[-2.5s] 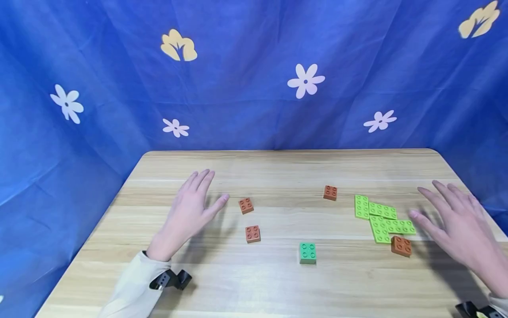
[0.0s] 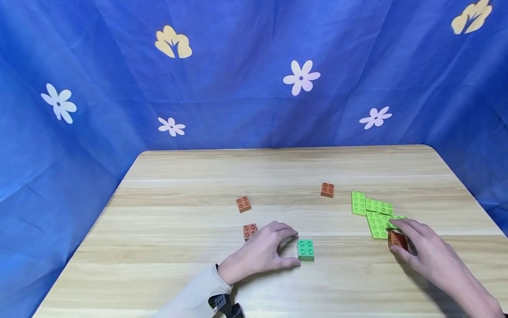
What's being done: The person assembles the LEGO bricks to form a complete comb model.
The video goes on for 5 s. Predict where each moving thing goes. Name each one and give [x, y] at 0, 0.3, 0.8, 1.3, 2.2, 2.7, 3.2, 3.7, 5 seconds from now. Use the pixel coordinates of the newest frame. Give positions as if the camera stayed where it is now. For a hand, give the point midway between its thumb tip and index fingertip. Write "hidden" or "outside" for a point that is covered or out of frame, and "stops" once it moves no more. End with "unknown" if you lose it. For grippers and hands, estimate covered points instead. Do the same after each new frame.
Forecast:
brown square brick: [398, 239] [398, 239] [397, 240] [395, 238] [370, 229] [351, 231] [332, 233] [319, 237] [307, 242]
right hand: [379, 236] [379, 238] [379, 240] [379, 240] [352, 228] [329, 230] [314, 234] [301, 238] [288, 242]

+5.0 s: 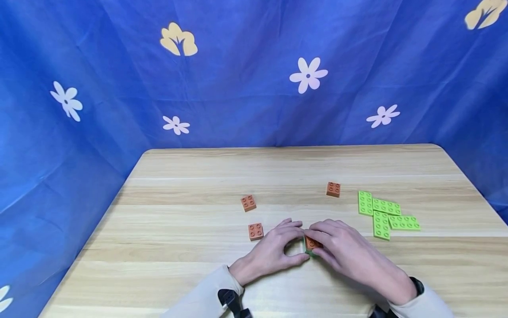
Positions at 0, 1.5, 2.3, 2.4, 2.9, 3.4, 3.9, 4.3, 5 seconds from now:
right hand: [295, 242] [293, 244] [297, 244] [297, 244] [297, 244] [297, 245] [319, 230] [357, 218] [381, 222]

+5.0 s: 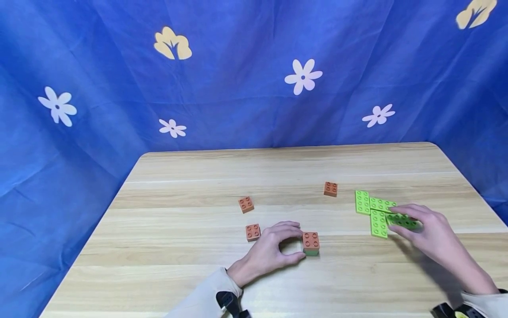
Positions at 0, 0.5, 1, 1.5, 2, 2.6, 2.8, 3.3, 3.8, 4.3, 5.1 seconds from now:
lime green flat plate: [403, 222] [403, 222] [404, 225] [407, 228] [405, 228] [394, 222] [389, 220] [367, 222] [347, 229] [334, 234] [321, 238]
right hand: [378, 221] [384, 225] [389, 225] [390, 230] [388, 229] [375, 221] [370, 220] [347, 220] [327, 227] [313, 233] [301, 240]

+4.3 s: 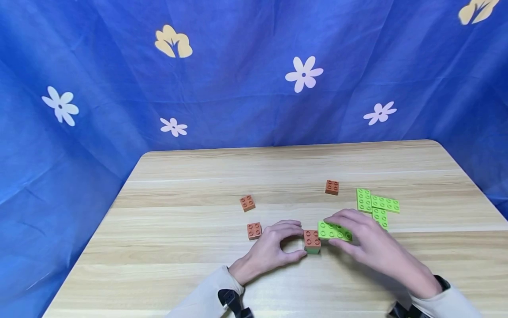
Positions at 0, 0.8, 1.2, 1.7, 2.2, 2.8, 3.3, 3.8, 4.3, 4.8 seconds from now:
lime green flat plate: [335, 231] [323, 236] stops
left hand: [294, 245] [294, 245] [294, 245] [294, 245] [294, 242] [295, 240] [294, 240] [289, 236] [252, 233] [247, 233]
right hand: [314, 231] [302, 238] stops

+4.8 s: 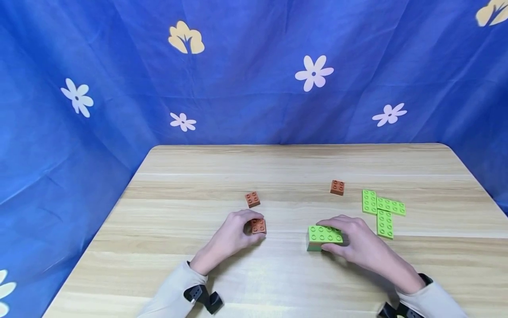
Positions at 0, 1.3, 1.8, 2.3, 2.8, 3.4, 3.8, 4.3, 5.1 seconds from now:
brown square brick: [258, 226] [281, 224] [296, 227] [308, 228] [312, 230] stops
left hand: [251, 229] [275, 225] [289, 230] [302, 232] stops

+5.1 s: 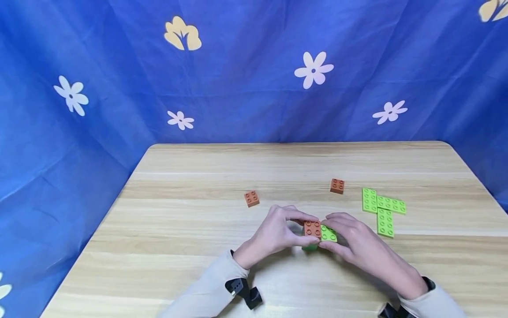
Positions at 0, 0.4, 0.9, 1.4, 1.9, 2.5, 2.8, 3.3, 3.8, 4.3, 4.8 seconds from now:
left hand: [306, 232] [304, 234] [304, 233] [297, 234] stops
right hand: [306, 233] [307, 233] [308, 233] [305, 234] [306, 235] [338, 222] [350, 219] [364, 217] [369, 219] [370, 217] [376, 218]

